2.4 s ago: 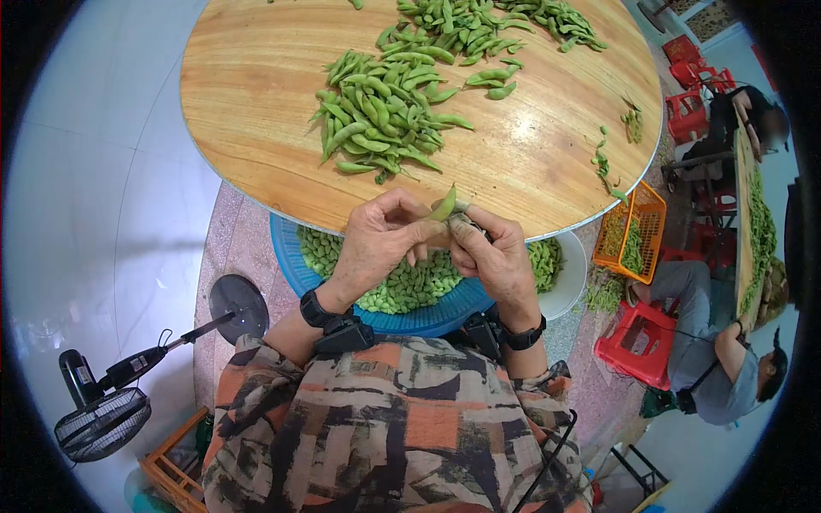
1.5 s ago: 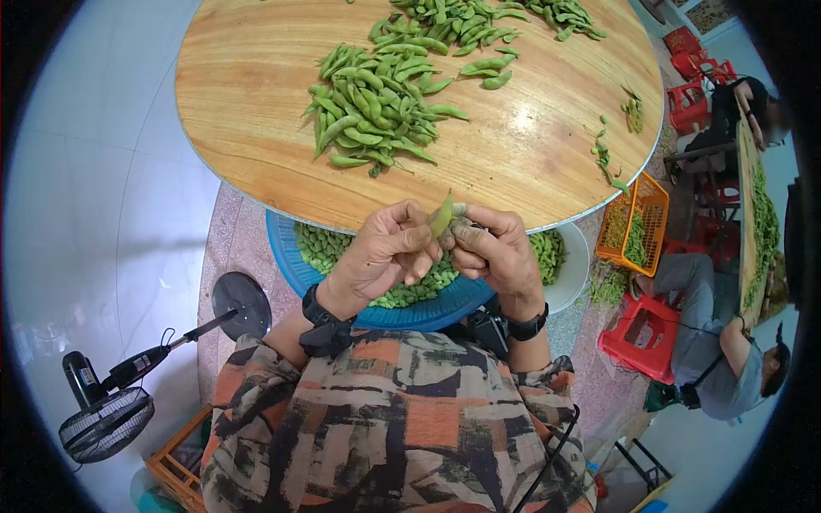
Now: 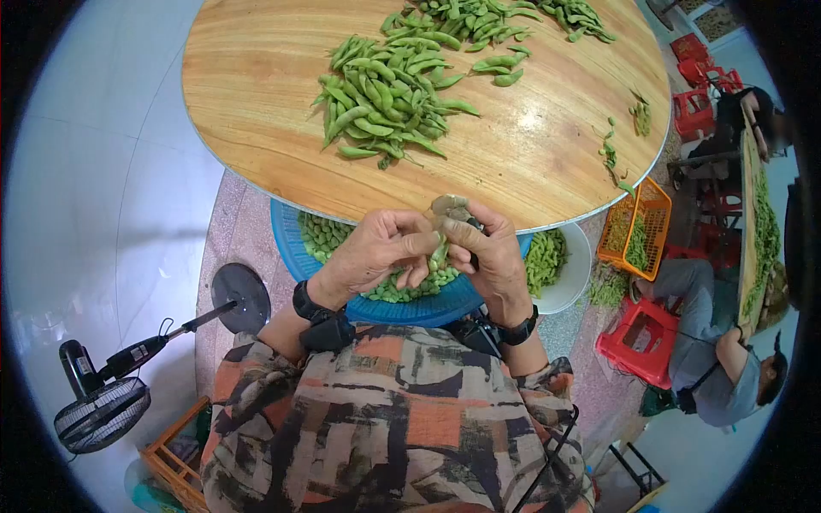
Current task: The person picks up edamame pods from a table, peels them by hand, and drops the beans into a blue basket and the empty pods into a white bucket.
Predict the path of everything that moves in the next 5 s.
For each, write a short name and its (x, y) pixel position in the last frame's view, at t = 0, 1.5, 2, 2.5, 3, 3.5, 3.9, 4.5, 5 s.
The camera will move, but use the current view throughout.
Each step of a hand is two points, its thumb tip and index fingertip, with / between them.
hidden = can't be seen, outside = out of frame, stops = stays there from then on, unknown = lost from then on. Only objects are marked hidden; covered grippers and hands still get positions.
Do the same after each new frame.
green edamame pod: (437, 251) (446, 227) (441, 230) (556, 242) hidden hidden hidden hidden hidden
green edamame pod: (358, 153) (358, 153) (358, 153) (358, 153) (367, 161) (440, 192) (448, 210) (436, 203) (524, 219)
left hand: (434, 242)/(437, 252) (435, 239)/(440, 240) (436, 234)/(435, 246) (400, 253)/(405, 245) (366, 175)/(361, 162) (428, 207)/(421, 196) (432, 219)/(428, 198) (425, 214)/(434, 190) (435, 265)/(451, 249)
right hand: (446, 223)/(434, 206) (446, 239)/(449, 207) (441, 237)/(439, 215) (557, 241)/(555, 222) (565, 240)/(566, 220) (450, 213)/(432, 208) (457, 214)/(438, 210) (447, 227)/(443, 216) (529, 235)/(523, 220)

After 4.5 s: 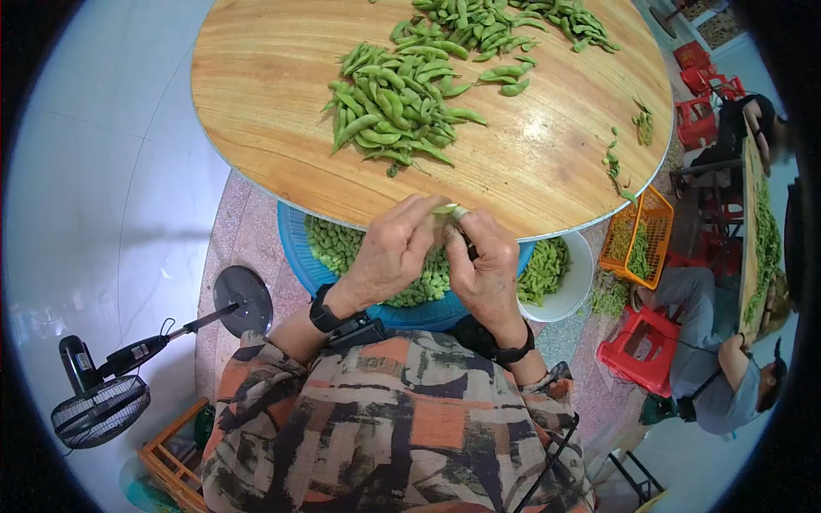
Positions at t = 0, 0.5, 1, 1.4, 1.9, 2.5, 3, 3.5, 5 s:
green edamame pod: (444, 210) (529, 227) hidden hidden hidden hidden hidden hidden hidden
green edamame pod: (435, 153) (435, 153) (450, 143) (471, 176) (478, 184) (510, 155) (491, 182) (477, 207) (466, 216)
left hand: (432, 220)/(442, 197) (442, 270)/(458, 255) (443, 153)/(449, 139) (451, 188)/(449, 185) (462, 197)/(465, 194) (441, 158)/(447, 142) (471, 198)/(481, 161) (462, 211)/(452, 226) (452, 238)/(466, 243)
right hand: (454, 234)/(450, 222) (533, 242)/(528, 228) (580, 257)/(577, 239) (479, 189)/(466, 169) (487, 186)/(469, 176) (508, 173)/(503, 158) (507, 186)/(496, 178) (491, 215)/(476, 213) (457, 226)/(472, 198)

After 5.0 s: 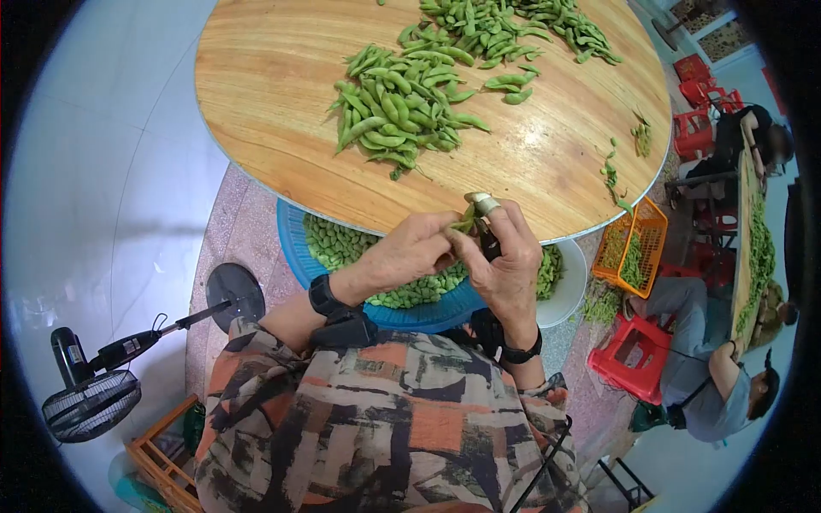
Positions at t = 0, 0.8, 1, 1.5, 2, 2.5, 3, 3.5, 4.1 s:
green edamame pod: hidden hidden (443, 143) (488, 161) (491, 191) (470, 198) (455, 191) (471, 194) hidden
left hand: (453, 242)/(466, 247) (394, 158)/(402, 143) (431, 152)/(436, 131) (474, 171)/(468, 168) (470, 182)/(474, 177) (462, 202)/(457, 194) (451, 194)/(476, 192) (458, 206)/(481, 192) (394, 185)/(397, 172)
right hand: (459, 229)/(474, 203) (586, 259)/(588, 247) (529, 214)/(521, 198) (497, 179)/(483, 182) (499, 199)/(487, 194) (483, 217)/(482, 203) (462, 217)/(468, 198) (480, 210)/(478, 194) (594, 277)/(597, 265)

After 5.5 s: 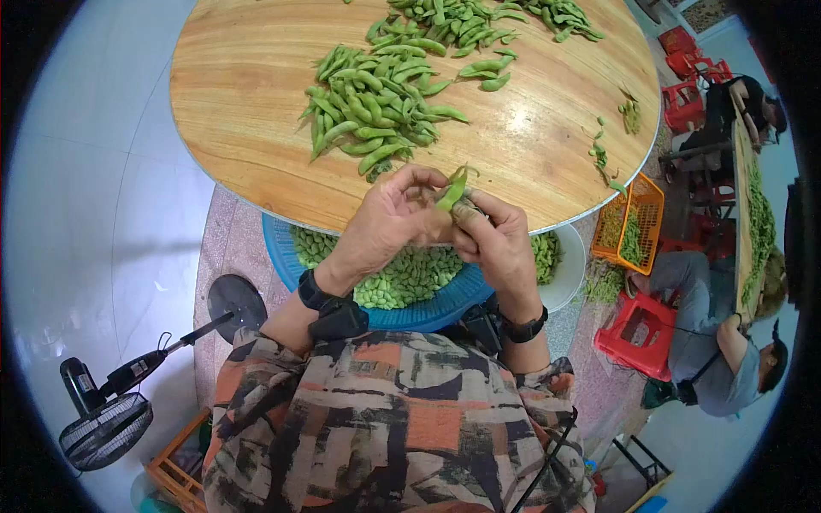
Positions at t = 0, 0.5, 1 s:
green edamame pod: (453, 192) (445, 187) (457, 240)
left hand: (442, 208)/(443, 185) (427, 209)/(443, 182) (438, 237)/(446, 219)
right hand: (458, 208)/(440, 205) (449, 215)/(448, 205) (469, 251)/(454, 240)

